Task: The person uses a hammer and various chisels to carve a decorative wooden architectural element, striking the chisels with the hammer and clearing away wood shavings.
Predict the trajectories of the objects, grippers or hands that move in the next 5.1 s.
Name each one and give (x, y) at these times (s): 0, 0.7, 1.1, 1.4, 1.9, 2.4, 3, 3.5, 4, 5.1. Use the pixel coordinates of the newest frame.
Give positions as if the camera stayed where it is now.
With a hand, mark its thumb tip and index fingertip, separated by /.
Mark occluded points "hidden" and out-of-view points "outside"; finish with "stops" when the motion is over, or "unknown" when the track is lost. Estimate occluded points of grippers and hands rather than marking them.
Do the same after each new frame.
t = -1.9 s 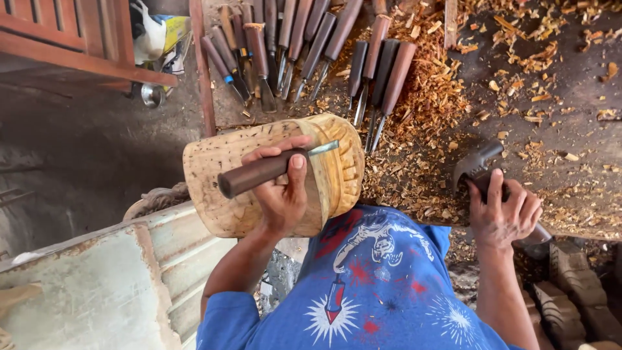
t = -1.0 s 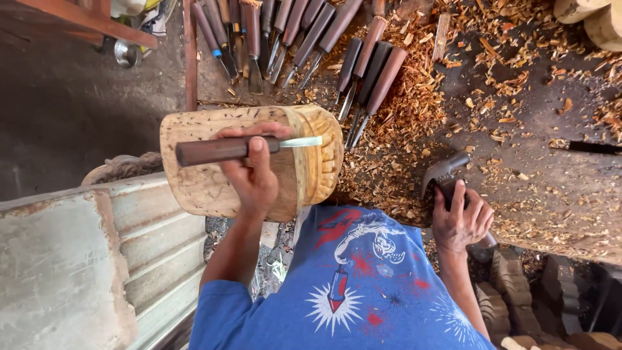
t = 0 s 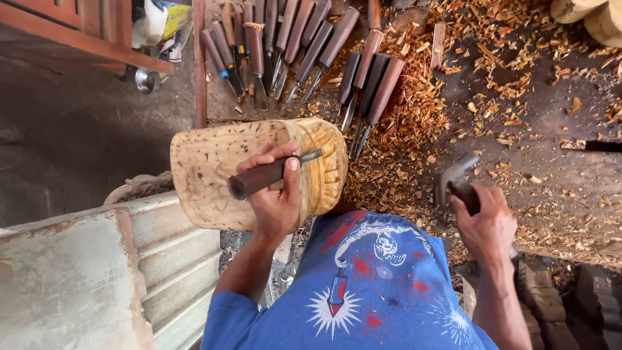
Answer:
claw hammer with dark wooden handle: (472, 202) (323, 171) (316, 161) (331, 152) (298, 174) (321, 159) (319, 157) (326, 154) (347, 156) (337, 164)
left hand: (293, 163)/(271, 160) (308, 173)/(293, 158) (320, 170)/(306, 152) (320, 170)/(308, 152) (324, 169)/(311, 150) unknown
right hand: (455, 199)/(471, 190) (310, 186)/(297, 168) (282, 186)/(288, 166) (291, 185)/(297, 166) (283, 191)/(287, 176) (288, 187)/(298, 172) (292, 185)/(287, 166) (295, 181)/(300, 166) (325, 175)/(320, 159) (325, 178)/(318, 158)

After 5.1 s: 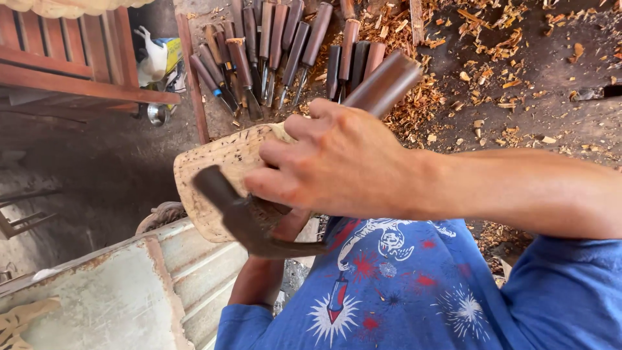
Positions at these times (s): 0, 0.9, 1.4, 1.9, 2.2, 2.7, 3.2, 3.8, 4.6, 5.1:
claw hammer with dark wooden handle: (299, 163) (305, 168) (345, 128) (422, 125) (417, 122) (427, 140) (430, 149) (406, 143) (347, 145) (325, 140)
chisel with dark brown wooden handle: hidden hidden (245, 165) (285, 75) (278, 101) (262, 113) (272, 146) (266, 157) (234, 172) (233, 137)
right hand: (291, 179)/(279, 162) (289, 189)/(293, 176) (332, 142)/(337, 125) (400, 135)/(409, 128) (398, 133)/(407, 125) (407, 150)/(416, 138) (412, 157)/(414, 144) (389, 156)/(387, 135) (331, 162)/(310, 133) (321, 152)/(312, 135)

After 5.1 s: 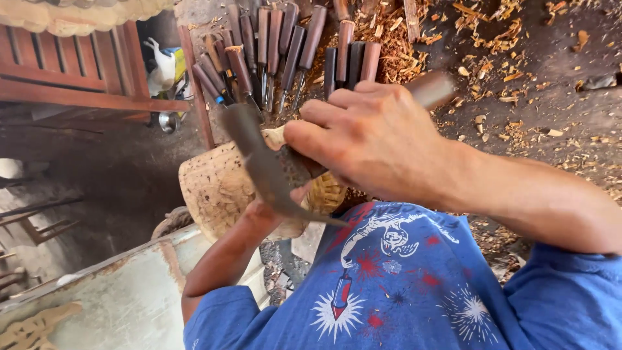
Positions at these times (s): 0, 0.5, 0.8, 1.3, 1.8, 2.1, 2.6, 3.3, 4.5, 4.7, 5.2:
claw hammer with dark wooden handle: (321, 141) (439, 120) (473, 177) (471, 218) (467, 227) (486, 229) (529, 234) (507, 280) (526, 327) (518, 295) (516, 291)
chisel with dark brown wooden handle: (234, 140) (228, 94) (412, 240) (399, 231) (411, 235) (433, 237) (428, 229) (427, 236) (417, 233) (415, 230) (415, 227)
left hand: (322, 167)/(315, 149) (280, 105)/(272, 94) (421, 258)/(442, 234) (410, 276)/(422, 251) (417, 287)/(433, 263) (437, 291)/(457, 267) (461, 266)/(434, 254) (457, 277)/(414, 255) (449, 266)/(416, 251) (450, 263)/(415, 250) (449, 262)/(412, 246)
right hand: (318, 153)/(307, 137) (408, 128)/(424, 127) (451, 182)/(469, 176) (458, 218)/(473, 219) (459, 224)/(469, 218) (470, 235)/(475, 222) (513, 218)/(523, 220) (478, 248)/(492, 255) (484, 288)/(484, 297) (484, 268)/(478, 270) (482, 266)/(474, 259)

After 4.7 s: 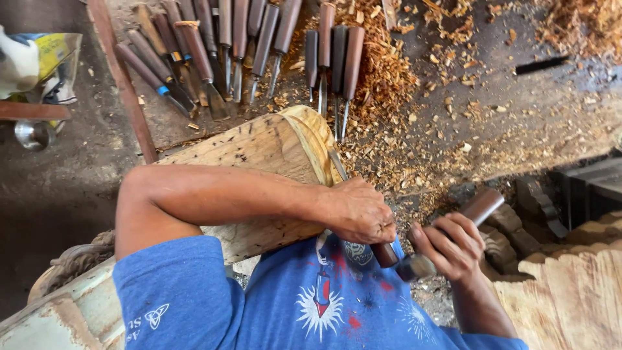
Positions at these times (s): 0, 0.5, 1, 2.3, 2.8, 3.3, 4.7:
claw hammer with dark wooden handle: (445, 241) (440, 240) (413, 181) (406, 125) outside outside outside
chisel with dark brown wooden handle: (362, 208) (360, 205) (369, 58) (306, 77) (306, 71) (303, 69) (318, 69)
left hand: (396, 229)/(362, 226) (393, 229)/(358, 223) (381, 70)/(380, 52) (325, 83)/(314, 61) (326, 72)/(305, 47) (324, 71)/(305, 47) (336, 78)/(321, 64)
right hand: (416, 229)/(416, 229) (411, 229)/(409, 223) (402, 173)/(409, 177) (373, 128)/(392, 106) (348, 21)/(351, 18) outside/(333, 9) (349, 16)/outside

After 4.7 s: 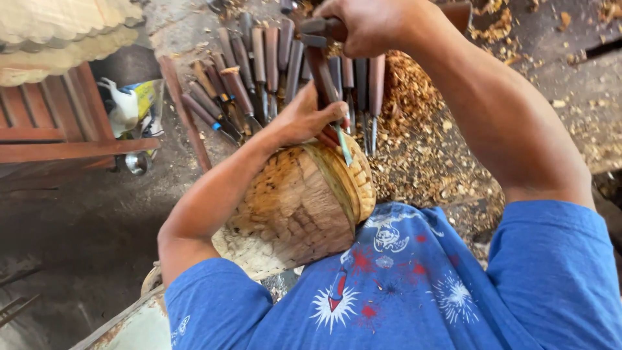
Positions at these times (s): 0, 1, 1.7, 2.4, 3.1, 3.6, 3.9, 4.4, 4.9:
claw hammer with dark wooden handle: (369, 24) (352, 35) (449, 142) (446, 151) (480, 133) (500, 154) stops
chisel with dark brown wooden handle: (328, 97) (337, 100) (372, 111) (358, 98) (331, 100) (335, 101) (343, 100) stops
left hand: (344, 103)/(332, 92) (343, 94)/(338, 90) (387, 107)/(380, 96) (376, 89)/(365, 70) (346, 98)/(318, 55) (356, 110)/(347, 100) (365, 107)/(347, 69) (357, 104)/(333, 61) (356, 106)/(333, 67)
right hand: (348, 45)/(325, 32) (353, 54)/(355, 44) (417, 141)/(424, 117) (416, 155)/(433, 149) (457, 131)/(469, 126) (386, 100)/(393, 70) (312, 52)/(337, 52) (240, 15)/(289, 43) (242, 31)/(296, 65)

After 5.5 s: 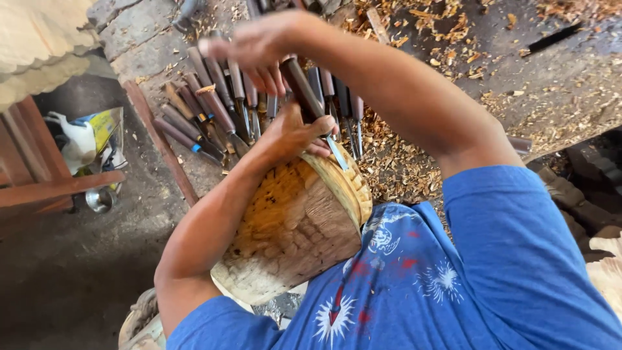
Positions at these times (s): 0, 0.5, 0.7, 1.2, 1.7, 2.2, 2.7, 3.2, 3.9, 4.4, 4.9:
claw hammer with dark wooden handle: (517, 145) (517, 145) (517, 145) (517, 145) (517, 145) (455, 159) (454, 225) (473, 251) (469, 254) (475, 256) (477, 257)
chisel with dark brown wooden handle: (314, 112) (306, 98) (227, 67) (292, 99) (368, 171) (384, 216) (377, 219) (370, 217) (372, 215) (377, 206) (384, 202)
carved light wooden block: (289, 222) (289, 222) (289, 222) (283, 235) (272, 229) stops
left hand: (331, 120)/(311, 87) (315, 99)/(311, 94) (249, 63)/(238, 54) (307, 112)/(283, 86) (381, 185)/(371, 160) (416, 244)/(417, 225) (413, 243)/(388, 245) (410, 240)/(385, 243) (411, 235)/(385, 235) (418, 227)/(397, 228) (423, 218)/(400, 224)
right hand: (211, 40)/(261, 78) (336, 26)/(336, 35) (361, 158)/(360, 147) (360, 242)/(350, 172) (383, 194)/(373, 159) (437, 164)/(452, 142) (431, 217)/(442, 210) (440, 230)/(453, 241) (438, 232)/(450, 243) (446, 229)/(457, 240) (449, 226)/(460, 238)

